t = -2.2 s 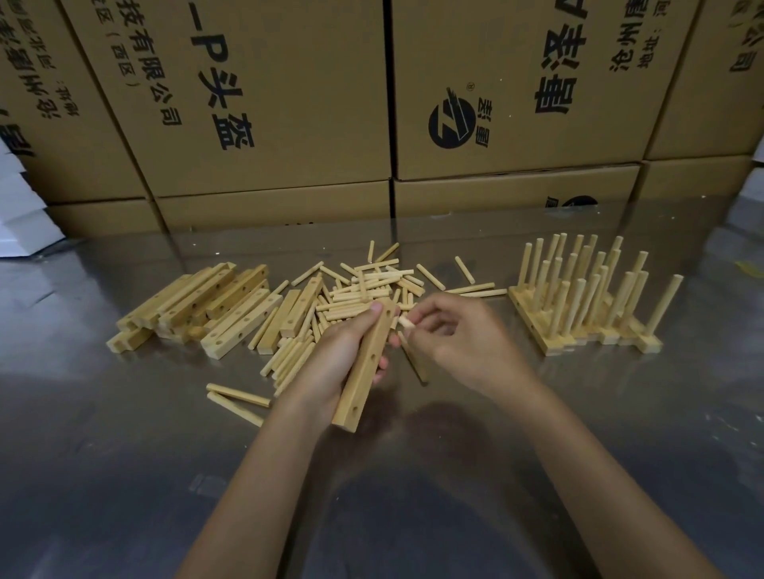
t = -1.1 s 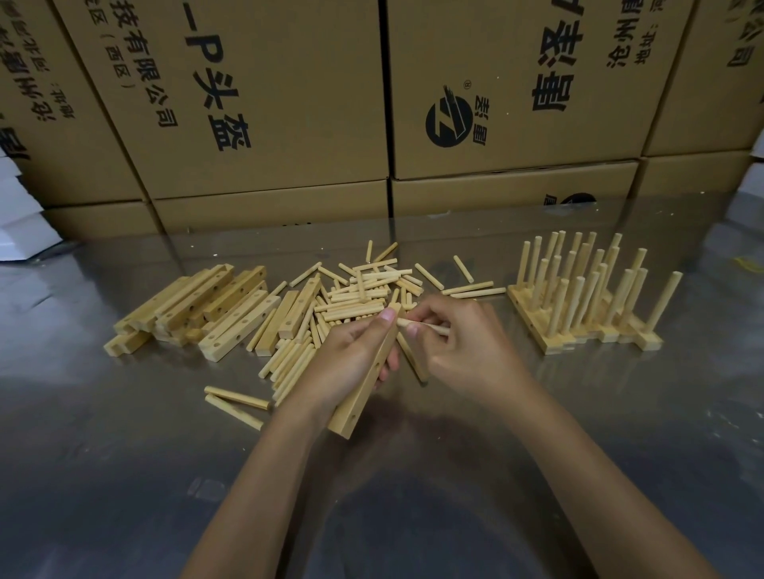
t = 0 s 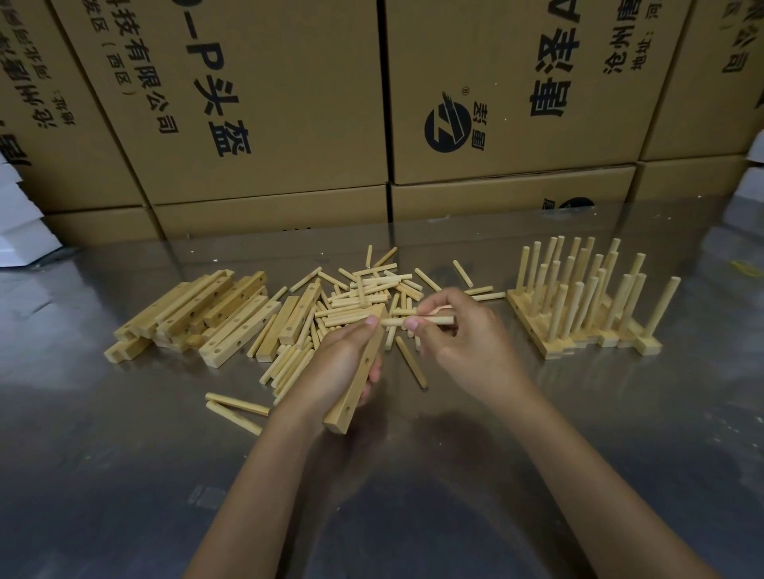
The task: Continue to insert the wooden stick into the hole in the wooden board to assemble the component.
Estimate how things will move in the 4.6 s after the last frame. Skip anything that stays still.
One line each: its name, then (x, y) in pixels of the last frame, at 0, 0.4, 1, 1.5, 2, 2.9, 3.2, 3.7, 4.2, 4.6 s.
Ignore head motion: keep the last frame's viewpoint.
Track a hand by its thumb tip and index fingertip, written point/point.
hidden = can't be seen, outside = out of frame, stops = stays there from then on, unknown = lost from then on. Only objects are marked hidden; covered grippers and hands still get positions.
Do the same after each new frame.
wooden board with three holes: (355, 376) (339, 368) (354, 369) (360, 371) (356, 373) (355, 371) (348, 371) (344, 369) (307, 361) (311, 362)
thin wooden stick: (418, 321) (379, 304) (387, 298) (397, 299) (391, 298) (391, 300) (382, 300) (375, 299) (323, 291) (328, 293)
thin wooden stick: (412, 363) (404, 357) (408, 332) (400, 334) (397, 340) (397, 332) (390, 332) (385, 332) (332, 315) (338, 317)
thin wooden stick: hidden hidden hidden hidden hidden hidden hidden hidden (366, 364) (385, 377)
left hand: (371, 315)/(387, 343) (344, 317)/(362, 347) (357, 321)/(382, 340) (363, 318)/(388, 343) (355, 317)/(381, 348) (348, 316)/(373, 342) (343, 315)/(366, 339) (335, 312)/(358, 336) (293, 314)/(320, 326) (298, 316)/(326, 329)
right hand: (404, 320)/(415, 313) (407, 372)/(424, 379) (389, 348)/(384, 343) (387, 350)/(379, 342) (381, 349)/(375, 350) (371, 339)/(375, 345) (395, 330)/(390, 325) (387, 332)/(388, 317) (368, 379)/(377, 381) (402, 384)/(407, 386)

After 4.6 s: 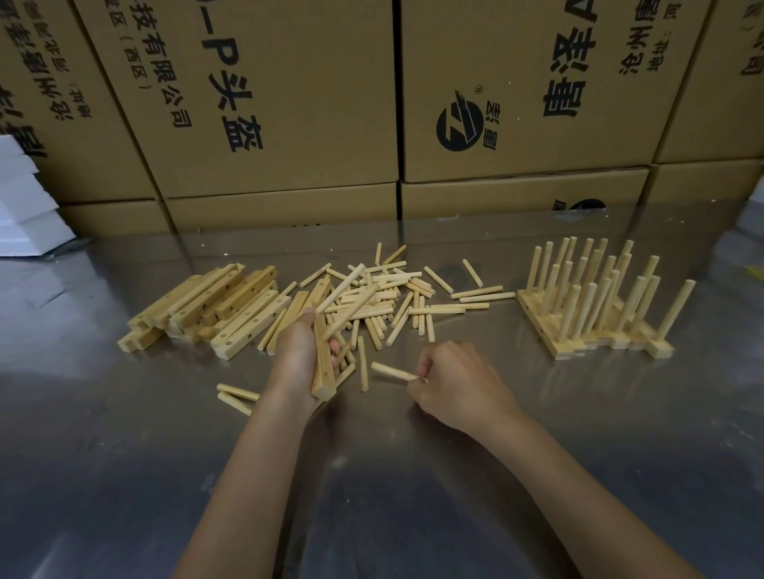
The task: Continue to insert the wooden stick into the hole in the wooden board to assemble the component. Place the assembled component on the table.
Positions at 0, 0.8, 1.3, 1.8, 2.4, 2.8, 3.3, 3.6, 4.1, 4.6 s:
wooden board with three holes: (322, 356) (345, 358) (338, 356) (323, 350) (415, 304) (511, 318) (523, 322) (526, 328) stops
wooden board with three holes: (255, 327) (255, 327) (255, 327) (255, 327) (255, 327) (255, 327) (255, 327) (255, 327) (268, 321) (268, 287)
thin wooden stick: (340, 288) (366, 287) (356, 282) (326, 277) (399, 247) (503, 271) (517, 271) stops
thin wooden stick: (350, 312) (378, 315) (369, 313) (339, 297) (421, 264) (514, 279) (531, 286) stops
thin wooden stick: (395, 372) (387, 360) (380, 357) (350, 332) (449, 296) (529, 296) (546, 315) stops
left hand: (309, 311)/(337, 324) (332, 305)/(354, 320) (318, 303)/(340, 313) (304, 308)/(328, 309) (343, 302)/(344, 293) (355, 301)/(363, 297) (353, 306)/(362, 303) (272, 311)/(284, 303) (258, 347)/(256, 335) (275, 307)/(257, 285)
right hand: (411, 380)/(417, 382) (373, 372)/(377, 372) (353, 358)/(368, 374) (380, 363)/(380, 363) (424, 330)/(441, 349) (531, 334)/(540, 336) (518, 352)/(544, 367) (435, 361)/(484, 394) (405, 362)/(452, 392) (411, 352)/(445, 387)

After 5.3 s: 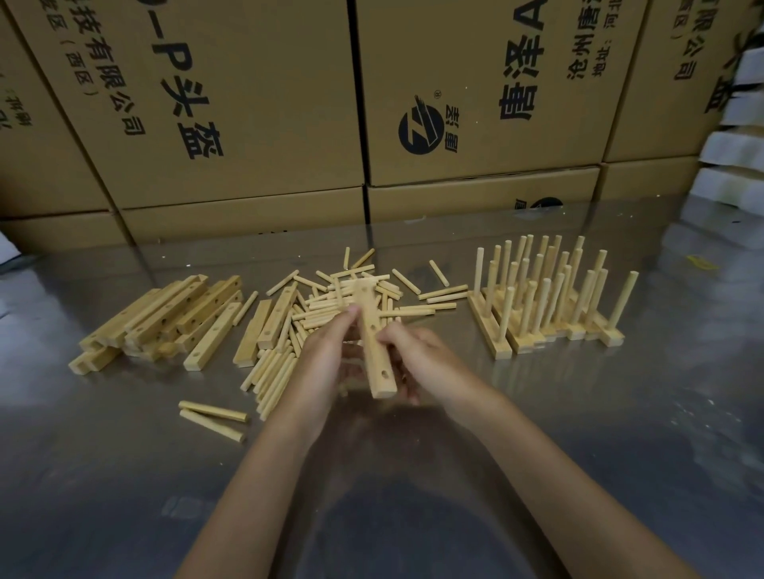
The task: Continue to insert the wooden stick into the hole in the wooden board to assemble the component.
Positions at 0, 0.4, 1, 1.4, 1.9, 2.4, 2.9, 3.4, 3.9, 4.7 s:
wooden board with three holes: (375, 340) (312, 359) (290, 357) (310, 367) (327, 370) (333, 373) (337, 370) (313, 372) (314, 369) (321, 362)
thin wooden stick: (365, 332) (365, 332) (378, 330) (381, 357) (385, 329) (392, 330) (392, 330) (356, 316) (358, 310) (361, 292)
thin wooden stick: (396, 329) (396, 329) (396, 329) (396, 329) (396, 329) (396, 329) (396, 329) (396, 329) (382, 349) (355, 337)
left hand: (358, 306)/(379, 313) (288, 304)/(317, 312) (271, 304)/(301, 312) (309, 314)/(337, 332) (346, 308)/(359, 342) (353, 311)/(374, 336) (357, 315)/(377, 312) (312, 314)/(329, 321) (312, 313)/(331, 323) (324, 309)/(347, 324)
right hand: (378, 328)/(372, 356) (357, 349)/(352, 373) (371, 362)/(375, 353) (397, 359)/(394, 360) (384, 333)/(372, 329) (385, 329)/(375, 330) (385, 325)/(377, 332) (406, 354)/(392, 347) (398, 363)/(399, 370) (349, 343)/(354, 339)

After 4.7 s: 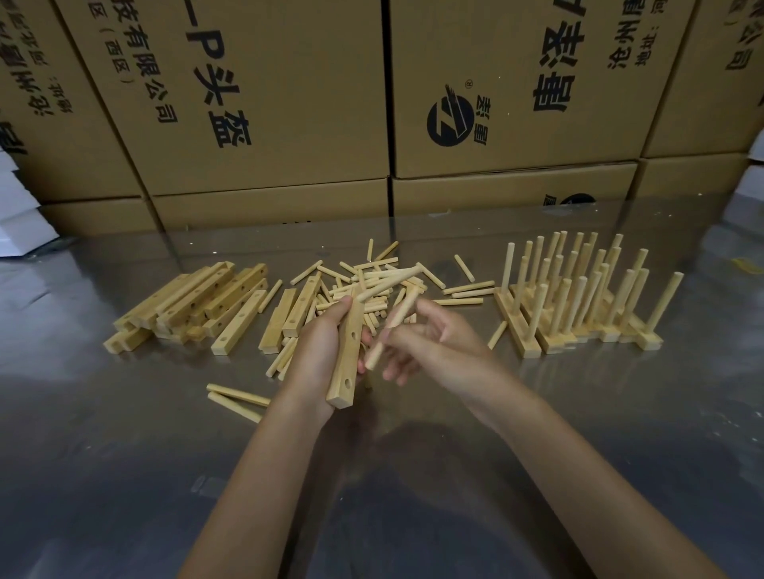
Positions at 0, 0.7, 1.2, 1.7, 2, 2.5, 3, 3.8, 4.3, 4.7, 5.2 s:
wooden board with three holes: (347, 352) (352, 355) (358, 355) (330, 347) (327, 348) (322, 347) (320, 347) (328, 349) (322, 335) (410, 319) (507, 318)
thin wooden stick: (388, 284) (404, 302) (417, 307) (361, 280) (353, 279) (348, 277) (345, 272) (350, 273) (329, 268) (401, 260) (503, 269)
thin wooden stick: (392, 327) (388, 347) (394, 348) (368, 315) (356, 311) (355, 305) (350, 301) (362, 310) (347, 298) (415, 280) (511, 285)
thin wooden stick: (497, 335) (497, 335) (497, 335) (461, 338) (440, 340) (405, 342) (363, 358) (364, 365) (370, 336) (434, 310) (523, 310)
left hand: (350, 300)/(372, 315) (355, 295)/(364, 293) (365, 295)/(375, 287) (320, 298)/(337, 297) (317, 302)/(336, 306) (317, 302)/(340, 307) (316, 299)/(337, 304) (307, 295)/(337, 304) (298, 304)/(317, 298) (369, 315)/(371, 292) (355, 311)/(364, 295)
right hand: (377, 334)/(383, 330) (390, 346)/(403, 360) (386, 343)/(400, 379) (417, 325)/(416, 329) (480, 343)/(487, 341) (407, 344)/(395, 327) (387, 358)/(364, 357) (363, 362)/(349, 368) (333, 374)/(357, 393) (402, 355)/(432, 376) (507, 347)/(520, 357)

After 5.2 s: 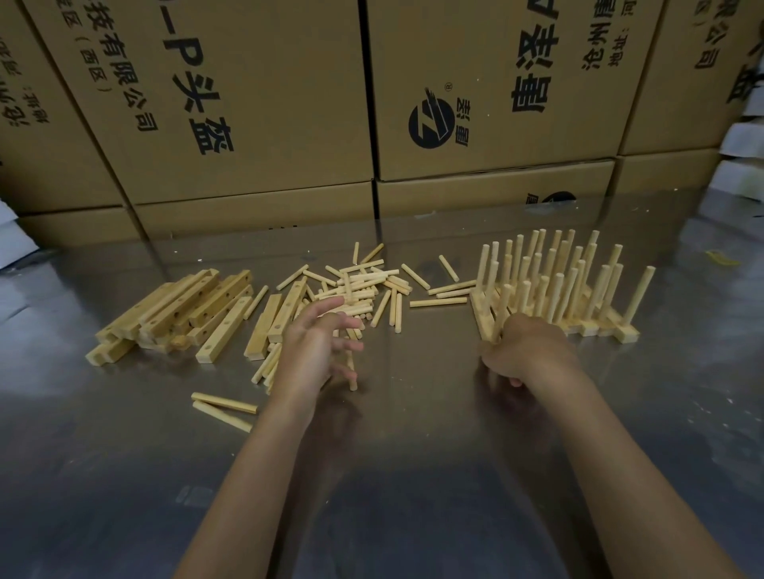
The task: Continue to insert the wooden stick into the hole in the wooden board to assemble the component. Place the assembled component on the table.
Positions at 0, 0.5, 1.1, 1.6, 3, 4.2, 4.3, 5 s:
wooden board with three holes: (224, 330) (224, 330) (221, 338) (362, 290) (335, 362) (331, 363) (332, 363) (254, 347)
thin wooden stick: (351, 370) (351, 370) (351, 370) hidden (414, 300) (402, 325) (406, 323) (309, 287)
thin wooden stick: hidden (310, 396) (310, 396) hidden hidden hidden hidden (336, 409)
left hand: (338, 315)/(347, 299) (252, 332)/(240, 314) (236, 355)/(220, 368) (370, 315)/(367, 304) (363, 314)/(381, 303) (361, 314)/(374, 290) (360, 309)/(378, 300) (266, 304)/(275, 295)
right hand: (490, 345)/(503, 354) (484, 347)/(497, 363) (456, 350)/(469, 372) (380, 315)/(372, 327) (401, 311)/(405, 302) (398, 316)/(394, 332) (392, 312)/(392, 321) (337, 398)/(331, 392)

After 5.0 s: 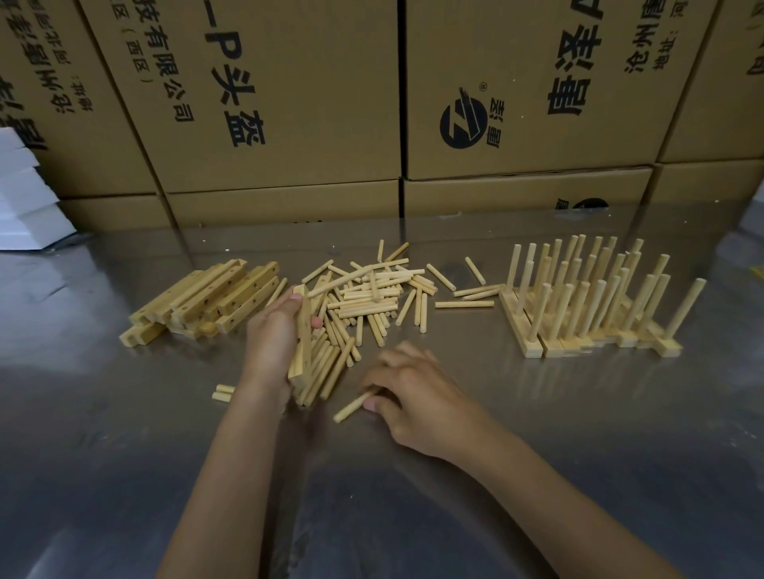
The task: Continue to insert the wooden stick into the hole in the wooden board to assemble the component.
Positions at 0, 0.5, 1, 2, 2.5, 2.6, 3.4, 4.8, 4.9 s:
wooden board with three holes: (298, 337) (354, 351) (354, 351) (355, 350) (301, 339) (301, 338) (320, 342) (327, 330) (340, 332)
thin wooden stick: (338, 282) (408, 297) (410, 296) (411, 305) (338, 283) (338, 284) (357, 289) (343, 269) (354, 270)
thin wooden stick: (357, 405) (397, 330) (395, 339) (398, 341) (338, 311) (338, 311) (359, 315) (358, 299) (369, 300)
thin wooden stick: (338, 368) (338, 368) (338, 368) (338, 368) (338, 368) (339, 368) (375, 362) (383, 337) (394, 335)
left hand: (296, 296)/(303, 288) (360, 304)/(375, 298) (362, 303)/(375, 298) (360, 297)/(367, 284) (293, 300)/(302, 292) (293, 299)/(302, 292) (312, 302)/(323, 294) (304, 297)/(304, 282) (316, 297)/(321, 288)
right hand: (362, 394)/(356, 387) (399, 336)/(386, 323) (393, 342)/(382, 337) (385, 341)/(384, 319) (364, 411)/(320, 362) (355, 407)/(323, 372) (393, 375)/(392, 376) (347, 367)/(376, 394) (338, 381)/(362, 406)

